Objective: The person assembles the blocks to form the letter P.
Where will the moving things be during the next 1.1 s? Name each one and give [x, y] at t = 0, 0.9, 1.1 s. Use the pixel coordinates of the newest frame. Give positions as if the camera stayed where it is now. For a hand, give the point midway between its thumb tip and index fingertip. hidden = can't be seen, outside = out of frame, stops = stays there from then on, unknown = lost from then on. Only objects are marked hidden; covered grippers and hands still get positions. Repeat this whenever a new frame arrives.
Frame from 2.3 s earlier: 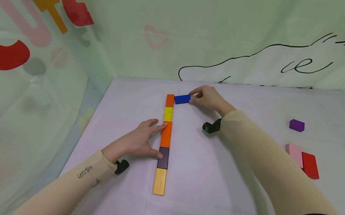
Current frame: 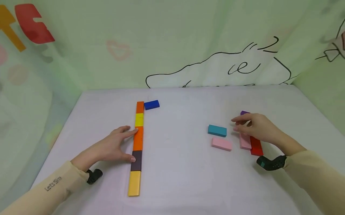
teal block: [217, 130] [213, 126] [205, 121]
right hand: [240, 125] [227, 126] [218, 120]

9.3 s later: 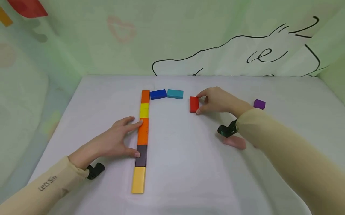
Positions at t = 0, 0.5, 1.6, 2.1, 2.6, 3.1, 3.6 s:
red block: [194, 105] [188, 104] stops
right hand: [205, 105] [198, 104] [198, 101] [198, 100] [198, 101] [198, 100] [217, 102]

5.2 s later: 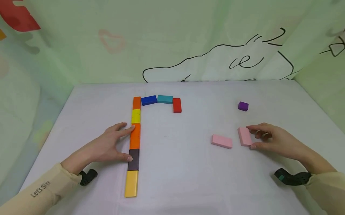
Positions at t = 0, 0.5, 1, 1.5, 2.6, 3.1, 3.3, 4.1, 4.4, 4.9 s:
pink block: [245, 136] [230, 121] [207, 118] [186, 121] [172, 118] stops
right hand: [256, 137] [240, 123] [217, 118] [196, 121] [182, 122] [183, 122] [183, 121] [183, 121] [184, 120] [204, 114]

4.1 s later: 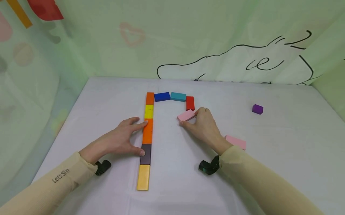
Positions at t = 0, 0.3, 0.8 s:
right hand: [196, 120] [197, 119] [219, 115]

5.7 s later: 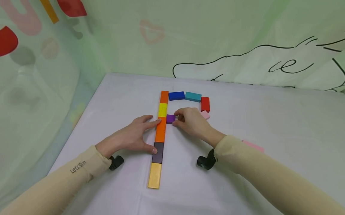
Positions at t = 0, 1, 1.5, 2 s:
right hand: [182, 120] [181, 122] [181, 119] [221, 116]

